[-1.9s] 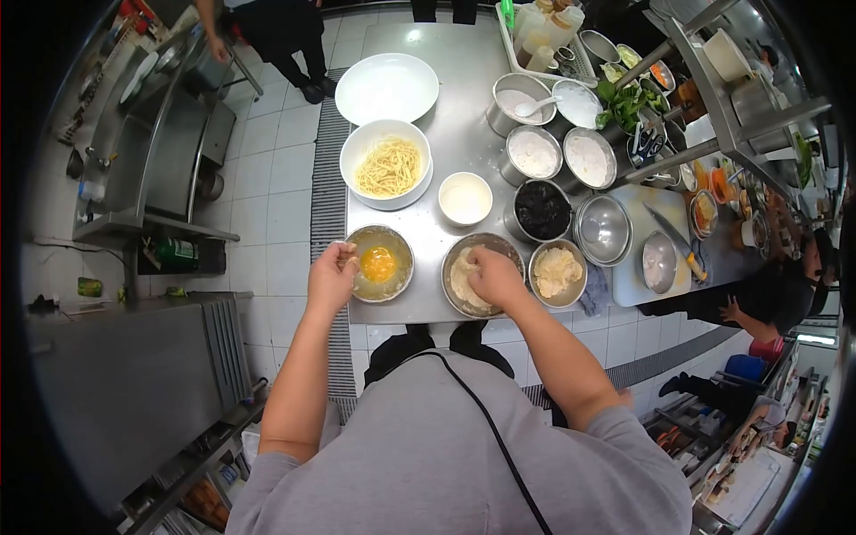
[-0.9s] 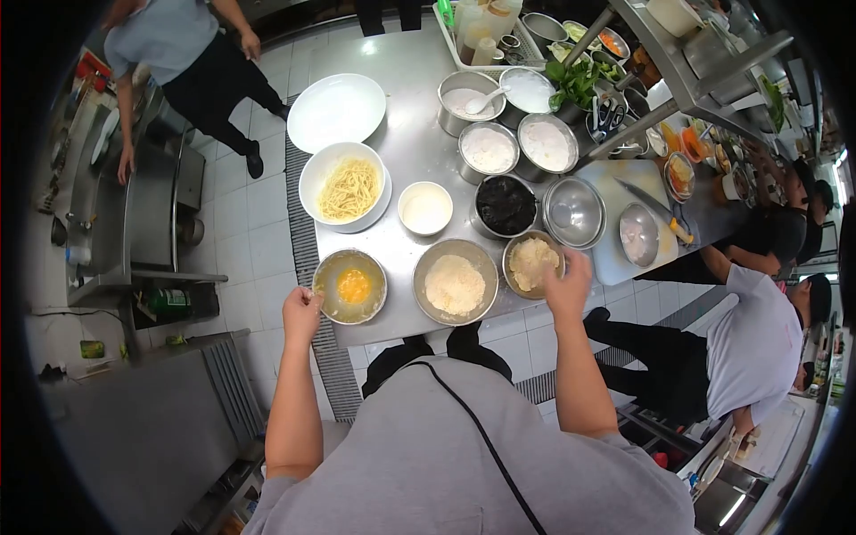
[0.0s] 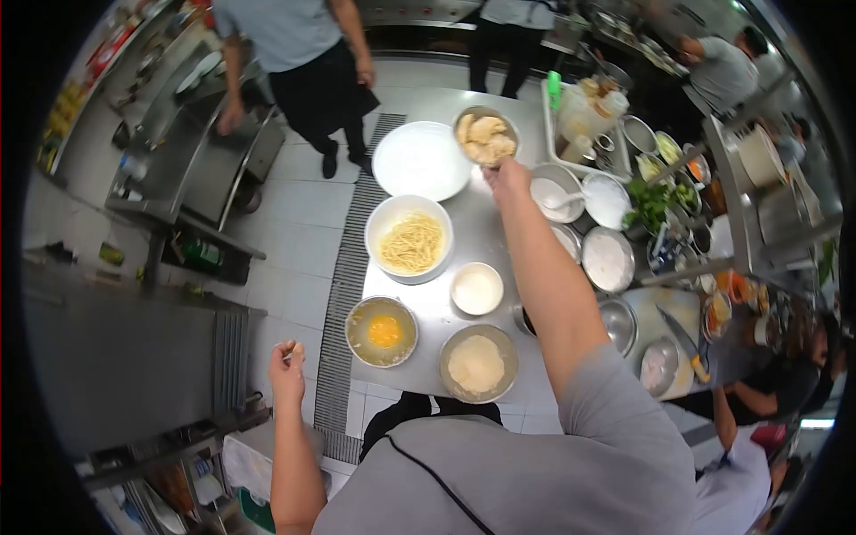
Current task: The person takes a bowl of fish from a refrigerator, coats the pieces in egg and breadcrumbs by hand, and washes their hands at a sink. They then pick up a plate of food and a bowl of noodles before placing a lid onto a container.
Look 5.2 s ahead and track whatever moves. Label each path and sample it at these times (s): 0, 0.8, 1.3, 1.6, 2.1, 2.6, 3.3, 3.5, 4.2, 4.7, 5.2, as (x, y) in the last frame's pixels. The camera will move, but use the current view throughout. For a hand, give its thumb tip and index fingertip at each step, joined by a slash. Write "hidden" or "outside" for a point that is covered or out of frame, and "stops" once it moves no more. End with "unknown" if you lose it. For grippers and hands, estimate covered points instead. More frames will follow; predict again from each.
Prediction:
small steel bowl of breaded fish: (486, 136) (458, 88) (458, 88) (458, 88) hidden hidden hidden hidden hidden hidden hidden
left hand: (299, 344)/(295, 345) (268, 478)/(271, 479) (166, 331)/(169, 330) (129, 242)/(132, 241) (116, 221)/(119, 222) (158, 143)/(161, 141) (153, 148)/(151, 146) (156, 141)/(150, 137) (147, 141)/(147, 140) (166, 143)/(166, 143) (166, 146)/(163, 141)
right hand: (500, 156)/(500, 155) (495, 131)/(496, 136) (325, 187)/(323, 186) (277, 193)/(274, 195) (232, 119)/(231, 123) (202, 105)/(202, 106) (143, 146)/(145, 147) (142, 146)/(144, 149) (144, 145)/(145, 147) (146, 142)/(150, 144) (179, 124)/(182, 117)

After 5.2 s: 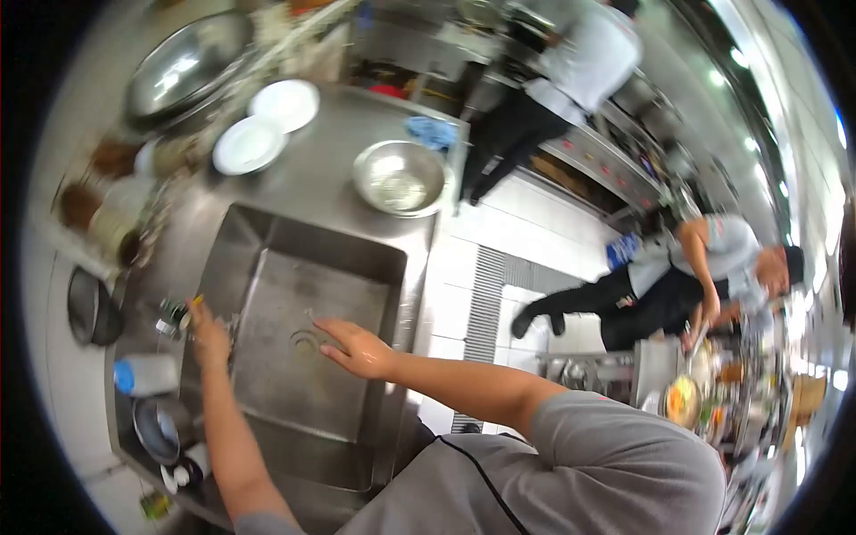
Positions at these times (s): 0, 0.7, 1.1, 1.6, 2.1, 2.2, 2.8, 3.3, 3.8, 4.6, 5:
left hand: (212, 315)/(196, 295) (491, 392)/(497, 393) (582, 488)/(582, 484) (597, 507)/(596, 504) (585, 496)/(582, 493) (565, 490)/(559, 487) (532, 505)/(526, 502) (540, 503)/(536, 498) (543, 507)/(540, 502) (531, 503)/(527, 498) (546, 500)/(542, 494)
right hand: (326, 347)/(319, 317) (575, 478)/(577, 470) outside outside outside outside outside outside outside outside outside

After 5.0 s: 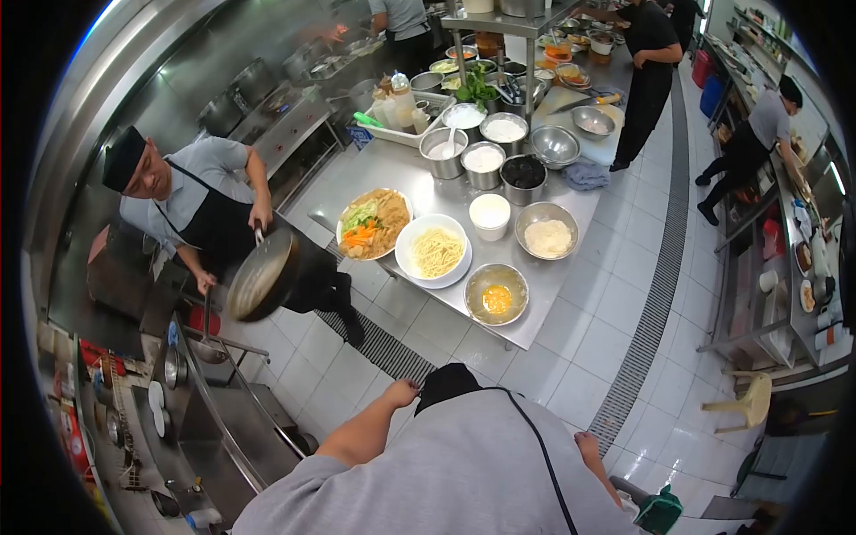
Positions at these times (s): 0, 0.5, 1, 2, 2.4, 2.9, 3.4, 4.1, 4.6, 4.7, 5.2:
white oval plate: (373, 223) (373, 223) (373, 223) (373, 223) (375, 223) (347, 233) (305, 267) (374, 238) (628, 256) (682, 240) (768, 269)
white bowl of noodles on a plate: (433, 250) (433, 250) (433, 250) (433, 250) (433, 250) (423, 237) (359, 201) (335, 196) stops
left hand: (418, 388)/(416, 386) (437, 333)/(439, 329) (407, 368)/(404, 368) (410, 323)/(412, 323) (380, 249)/(380, 246) (334, 266)/(334, 255) (295, 305)/(294, 293) (339, 278)/(344, 264) (580, 247)/(581, 242) (632, 238)/(630, 235) (709, 230)/(702, 231)
right hand: (575, 430)/(575, 429) (552, 362)/(553, 360) (566, 415)/(566, 417) (586, 378)/(586, 376) (452, 281)/(462, 279) (431, 256)/(444, 248) (370, 213)/(381, 210) (419, 233)/(414, 230) (680, 273)/(669, 257) (713, 277)/(704, 262) (775, 307)/(774, 303)

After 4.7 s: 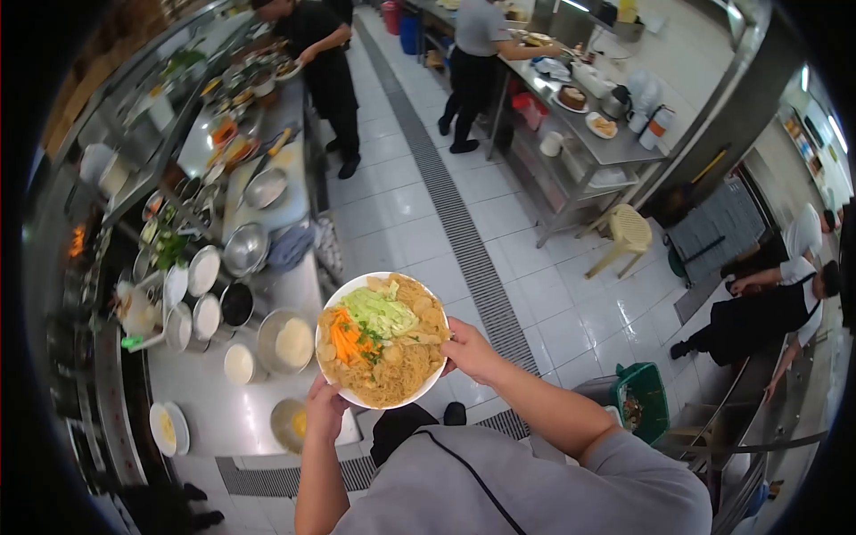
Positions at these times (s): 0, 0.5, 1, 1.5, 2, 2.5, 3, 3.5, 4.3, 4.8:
white oval plate: (383, 340) (536, 213) (609, 168) (612, 158) (612, 145) hidden hidden hidden hidden hidden
left hand: (337, 382)/(339, 357) (431, 236)/(429, 229) (453, 194)/(445, 193) (396, 318)/(393, 318) (369, 205)/(362, 206) (337, 207)/(331, 211) (332, 209)/(321, 222) (330, 182)/(322, 187) (309, 186)/(295, 197) (278, 208)/(263, 215)
right hand: (440, 346)/(425, 325) (568, 244)/(566, 231) (624, 193)/(623, 190) (621, 182)/(618, 180) (585, 180)/(583, 184) (390, 112)/(391, 114) (355, 146)/(352, 151) (354, 127)/(359, 128) (373, 168)/(374, 170) (382, 172)/(383, 174)

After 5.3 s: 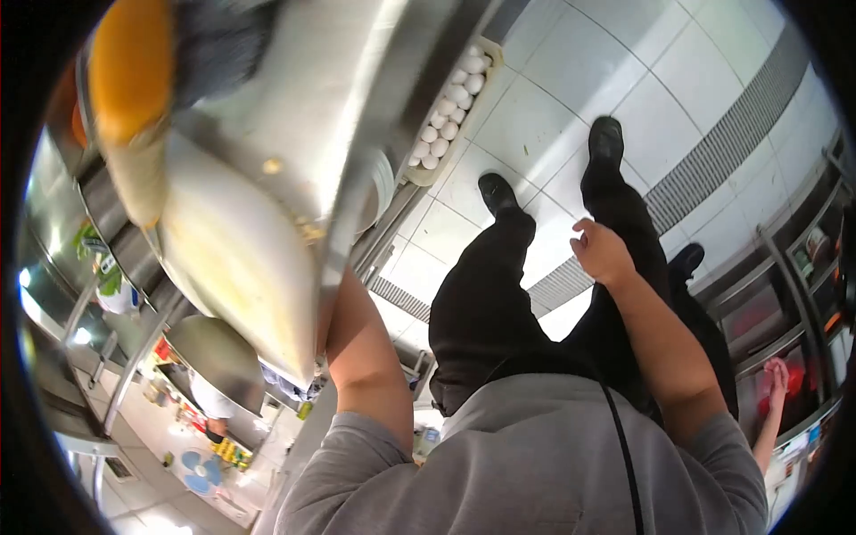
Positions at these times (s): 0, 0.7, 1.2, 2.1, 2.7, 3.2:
container with orange lid: hidden hidden outside (144, 460) stops
nested empty steel bowls: (219, 352) (219, 352) (219, 352) (228, 356) (192, 374) (201, 358)
empty steel bowl: hidden hidden hidden hidden (217, 393) (175, 426)
left hand: (306, 238)/(306, 217) (377, 257)/(348, 249) (365, 534)/outside (240, 376)/(238, 370) (214, 393)/(214, 387) (190, 427)/(190, 431)
right hand: (576, 238)/(579, 227) (530, 274)/(531, 253) outside (195, 371)/(177, 358) (161, 398)/(153, 386) (174, 384)/(161, 368)

